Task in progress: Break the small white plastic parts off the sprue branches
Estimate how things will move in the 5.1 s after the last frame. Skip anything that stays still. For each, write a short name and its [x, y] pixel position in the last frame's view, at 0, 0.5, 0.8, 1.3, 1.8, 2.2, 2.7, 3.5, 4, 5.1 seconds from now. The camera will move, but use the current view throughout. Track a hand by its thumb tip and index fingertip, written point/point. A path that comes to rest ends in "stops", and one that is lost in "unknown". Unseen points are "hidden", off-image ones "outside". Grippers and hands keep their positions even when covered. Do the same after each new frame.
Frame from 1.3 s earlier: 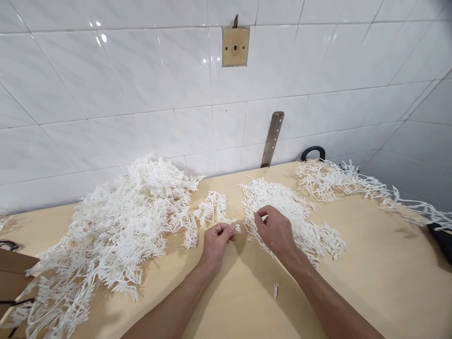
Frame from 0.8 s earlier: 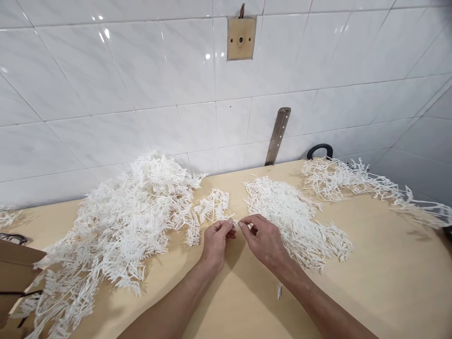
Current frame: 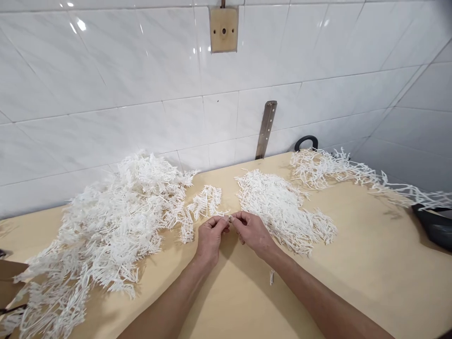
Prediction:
left hand: [229, 217]/[229, 225] [229, 217]/[228, 227] [229, 217]/[228, 227] [230, 217]/[229, 228] [225, 214]/[227, 222] [223, 212]/[226, 216] [224, 213]/[227, 219] [228, 213]/[226, 224] [226, 216]/[223, 228] [224, 210]/[230, 212]
right hand: [231, 218]/[230, 224] [236, 220]/[235, 223] [236, 220]/[235, 223] [237, 219]/[237, 223] [245, 209]/[245, 212] [243, 211]/[239, 212] [232, 217]/[229, 220] [232, 220]/[230, 222] [231, 223]/[230, 230] [238, 218]/[234, 218]

